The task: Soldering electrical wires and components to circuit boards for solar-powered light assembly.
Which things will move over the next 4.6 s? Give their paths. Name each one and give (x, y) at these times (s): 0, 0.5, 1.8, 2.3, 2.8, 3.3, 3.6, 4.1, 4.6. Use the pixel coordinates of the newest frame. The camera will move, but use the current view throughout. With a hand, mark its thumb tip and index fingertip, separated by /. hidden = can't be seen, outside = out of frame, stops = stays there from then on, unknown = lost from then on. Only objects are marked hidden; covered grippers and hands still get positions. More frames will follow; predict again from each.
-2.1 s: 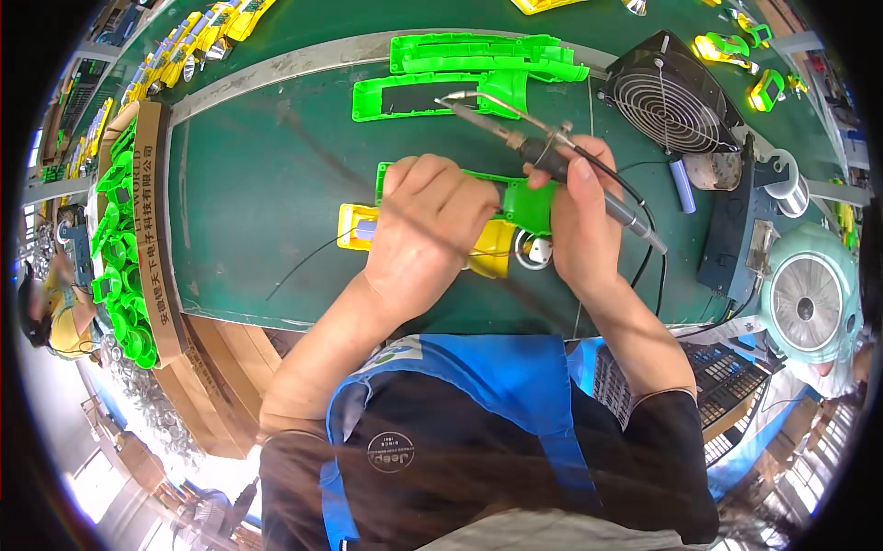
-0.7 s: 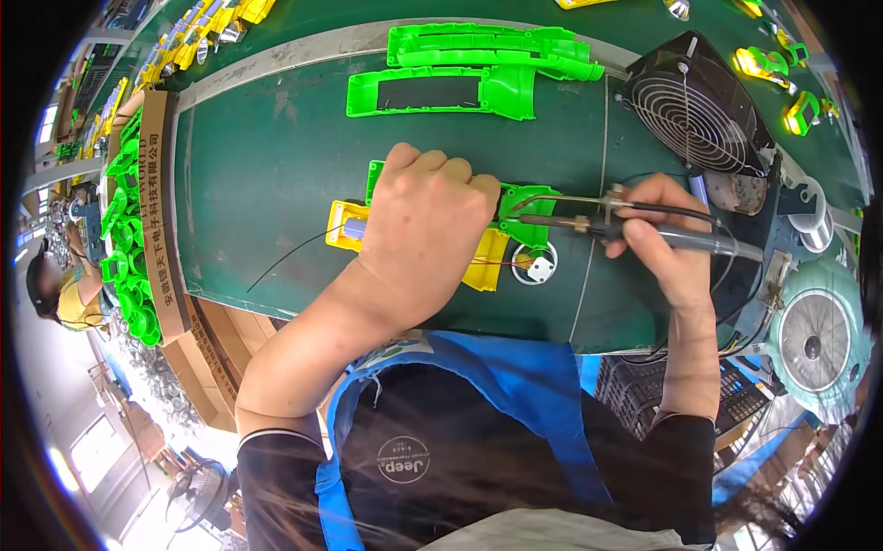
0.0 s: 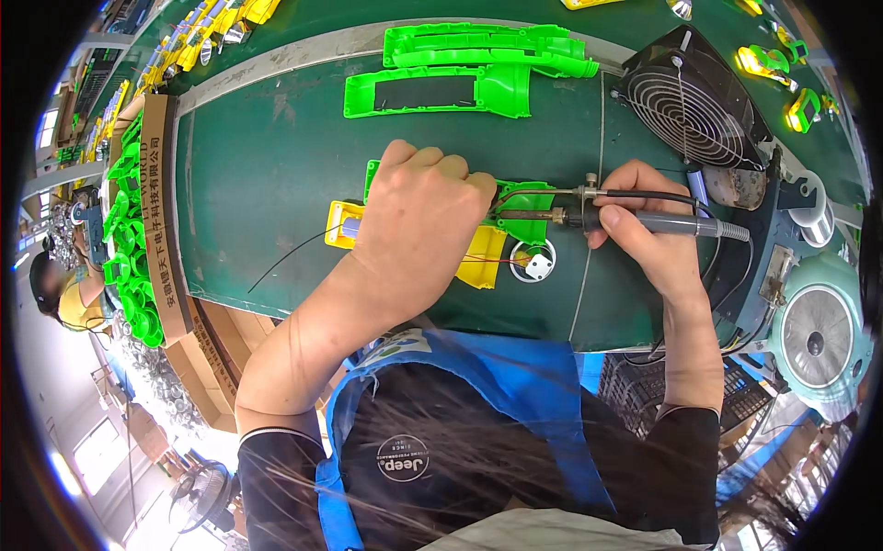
soldering iron with solder feed tube: (614, 220) (648, 227) (646, 253) (607, 259) (604, 247) (576, 254) (568, 256) (582, 264) (616, 244)
green shell with solar panel: (483, 200) (481, 199) (460, 193) stops
left hand: (467, 203)/(463, 207) (468, 203)/(465, 207) (404, 286)/(406, 278) (398, 263)/(414, 252) (374, 276)/(380, 261) (412, 260)/(420, 259) (414, 254)/(417, 258) (420, 255)/(419, 260) (414, 250)/(420, 250)
right hand: (601, 210)/(604, 202) (650, 219)/(646, 207) (666, 272)/(659, 243) (624, 257)/(615, 241) (626, 244)/(611, 228) (577, 243)/(577, 233) (560, 248)/(563, 234) (578, 258)/(579, 244) (638, 242)/(626, 221)

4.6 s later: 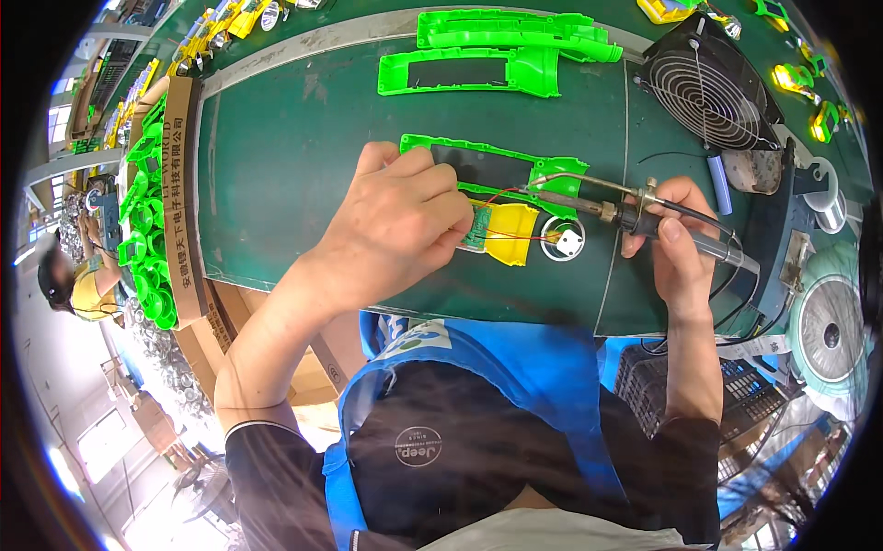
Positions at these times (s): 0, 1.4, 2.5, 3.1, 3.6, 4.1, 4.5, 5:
soldering iron with solder feed tube: (643, 223) (567, 197) (732, 280) (623, 254) (611, 253) (619, 252) (645, 231) (629, 159)
yellow shell with circuit board: (462, 225) outside stops
green shell with solar panel: (468, 73) (529, 176) (503, 130) stops
yellow shell with circuit board: hidden outside (472, 201) stops
left hand: (444, 230)/(452, 228) outside (445, 169)/(463, 138) (480, 211)/(487, 205) (480, 206)/(481, 201) (480, 202)/(479, 199) (481, 201)/(478, 195) (475, 205)/(474, 202)
right hand: (664, 220)/(651, 202) (545, 228)/(568, 197) (706, 305)/(750, 289) (625, 247)/(629, 237) (604, 250)/(617, 238) (619, 252)/(629, 236) (641, 246)/(659, 213) (619, 176)/(643, 145)

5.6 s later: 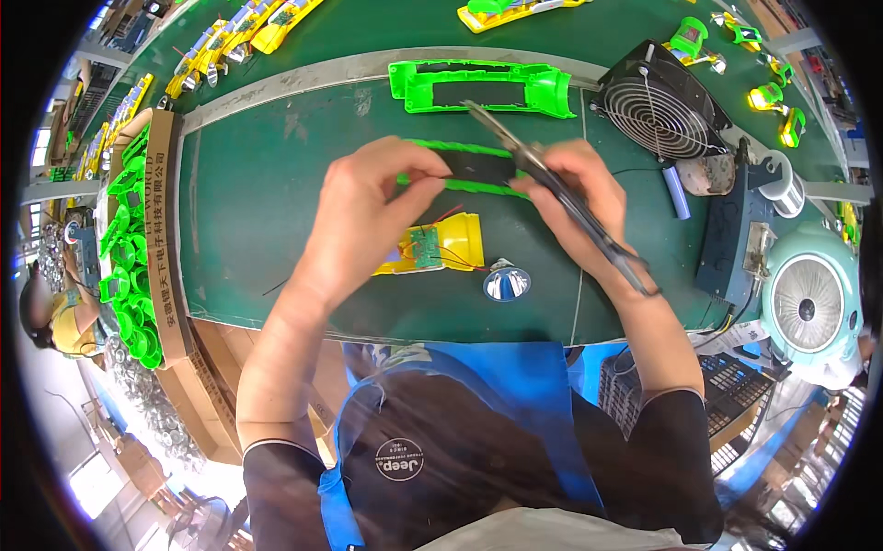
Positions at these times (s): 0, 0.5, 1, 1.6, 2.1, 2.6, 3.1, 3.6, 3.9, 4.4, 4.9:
soldering iron with solder feed tube: (555, 186) (589, 204) (584, 216) (609, 219) (625, 227) (628, 227) (625, 176) (572, 190) (632, 215) (615, 219) (643, 224)
green shell with solar panel: (476, 168) (507, 203) (505, 203) (509, 204) (515, 204) (514, 199) (514, 200) (491, 207) (494, 212) stops
left hand: (430, 183)/(435, 177) (448, 198)/(447, 194) (448, 195)/(445, 192) (446, 192)/(444, 192) (444, 195)/(445, 192) (445, 197)/(449, 191) (447, 223)/(449, 216) (491, 243)/(504, 230) (485, 222)/(492, 218) (487, 222)/(488, 221) (484, 223)/(485, 221)
right hand: (524, 189)/(543, 162) (589, 195)/(585, 191) (570, 208)/(573, 202) (614, 212)/(612, 202) (631, 226)/(627, 216) (639, 226)/(635, 215) (637, 182)/(632, 164) (588, 188)/(572, 173) (643, 203)/(624, 200) (603, 213)/(601, 204) (650, 222)/(640, 211)

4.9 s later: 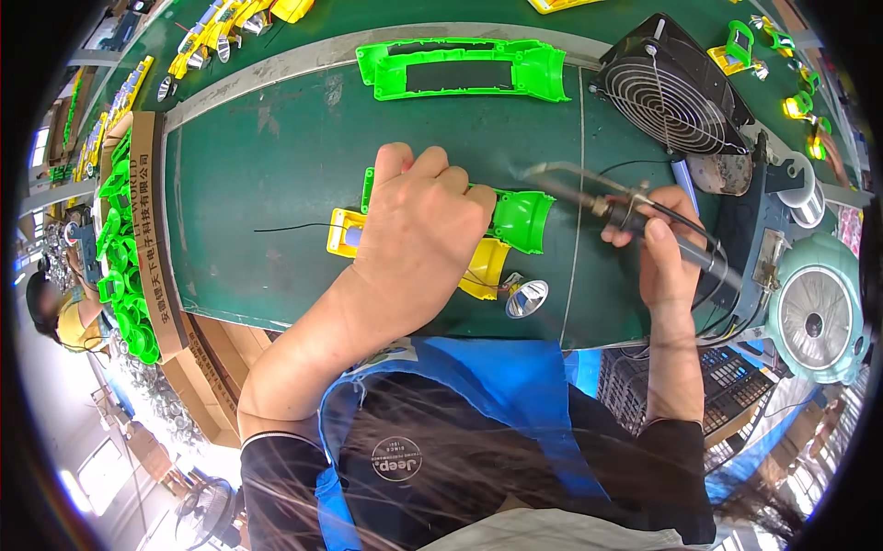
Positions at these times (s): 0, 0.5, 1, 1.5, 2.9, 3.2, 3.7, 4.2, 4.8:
soldering iron with solder feed tube: (642, 223) (576, 252) (634, 243) (635, 252) (567, 269) (602, 248) (640, 240) (550, 119) (594, 202)
green shell with solar panel: (476, 208) (472, 208) (476, 209) (460, 203) (460, 203) (460, 203) (460, 203) (444, 240) (369, 230)
yellow shell with circuit board: (418, 251) (418, 251) (418, 251) (418, 251) (432, 263) (429, 264) (435, 260) (424, 284) (375, 265)
green shell with solar panel: (469, 74) (469, 74) (469, 74) (469, 74) (469, 74) (469, 74) (469, 74) (475, 79) (531, 187)
left hand: (462, 218)/(463, 216) (457, 222)/(463, 214) (456, 221)/(462, 216) (422, 276)/(431, 269) (424, 260)/(424, 261) (423, 262)/(425, 264) (418, 262)/(424, 259) (393, 299)/(398, 243) (345, 277)/(326, 247)
right hand: (650, 223)/(639, 208) (561, 270)/(581, 237) (655, 257)/(641, 227) (652, 258)/(643, 230) (566, 262)/(568, 248) (616, 245)/(610, 227) (662, 251)/(655, 215) (553, 129)/(544, 98) (584, 223)/(597, 217)

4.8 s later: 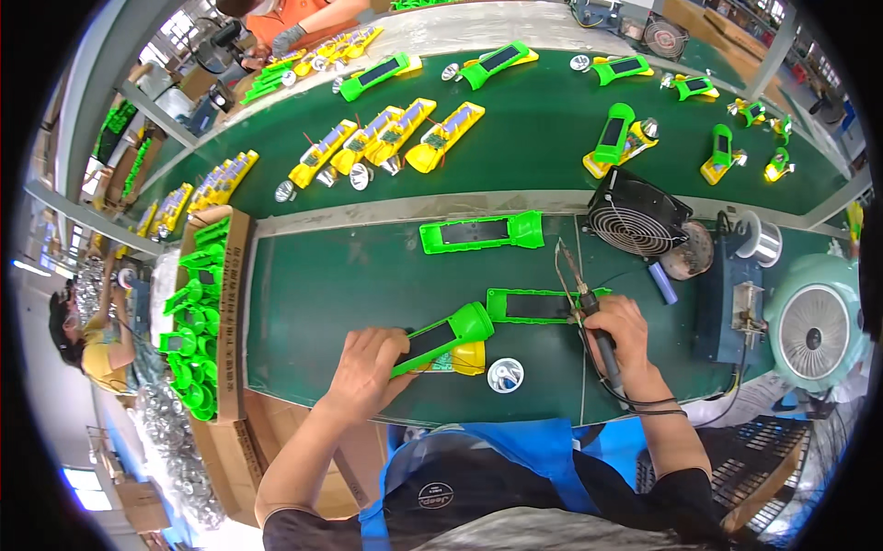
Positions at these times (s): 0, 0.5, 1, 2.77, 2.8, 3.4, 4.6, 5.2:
soldering iron with solder feed tube: (590, 310) (580, 310) (571, 324) (580, 354) (580, 354) (591, 346) (585, 314) (578, 313)
green shell with solar panel: (433, 340) (512, 122) (526, 154) stops
yellow shell with circuit board: (439, 362) (525, 131) (522, 167) stops
green shell with solar panel: (545, 306) (536, 304) (532, 309) (506, 276) (506, 276) (506, 276) (528, 305) (530, 308)
yellow shell with circuit board: (446, 136) (446, 136) (440, 147) (485, 326) (485, 326) (485, 326) (458, 351) (458, 351)
left hand: (410, 376)/(403, 348) (490, 158)/(475, 126) (432, 156)/(438, 127) (483, 334)/(485, 327) (484, 334)/(486, 327) (485, 331)/(485, 323) (464, 300)/(464, 296) (479, 310)/(482, 305)
right hand: (586, 327)/(592, 318) (574, 331)/(580, 317) (566, 340)/(572, 329) (579, 356)/(587, 346) (579, 357)/(587, 346) (595, 348)/(601, 335) (571, 331)/(587, 301) (574, 305)/(579, 303)

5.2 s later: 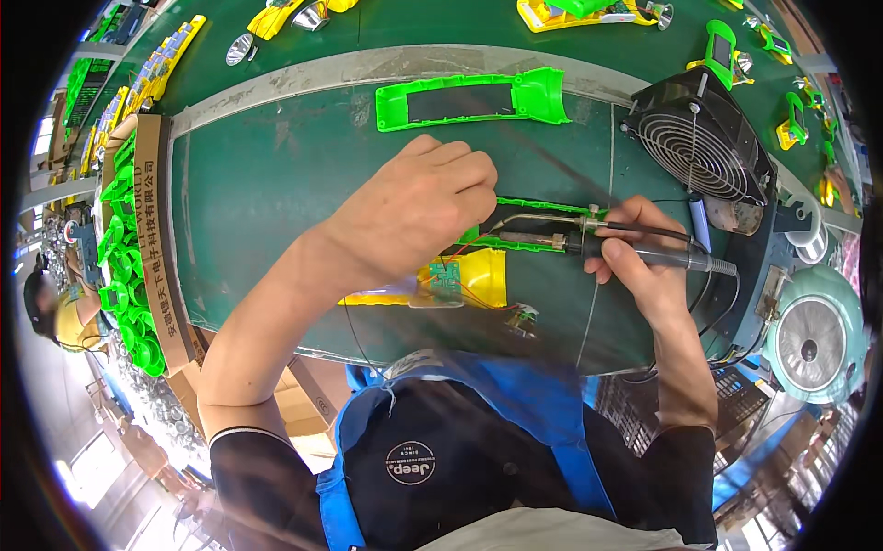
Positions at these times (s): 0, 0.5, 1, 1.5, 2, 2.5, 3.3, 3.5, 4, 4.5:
soldering iron with solder feed tube: (604, 247) (612, 254) (642, 260) (649, 264) (655, 229) (578, 232) (626, 261) (626, 264) (611, 277) (620, 269)
green shell with solar panel: (538, 226) (538, 227) (541, 227) (542, 228) (541, 229) (496, 243) stops
left hand: (464, 220)/(469, 214) (464, 222)/(469, 213) (461, 218)/(468, 215) (463, 220)/(468, 215) (466, 247)/(463, 240) (502, 262)/(511, 257) (492, 253)/(492, 257) (491, 251)/(488, 255) (489, 251)/(492, 251) (486, 256)/(493, 252)
right hand: (603, 237)/(606, 230) (611, 248)/(616, 236) (651, 267)/(649, 245) (661, 270)/(657, 247) (665, 242)/(661, 210) (599, 240)/(583, 213) (620, 255)/(620, 241) (618, 261)/(620, 245) (604, 301)/(620, 261) (627, 295)/(626, 256)

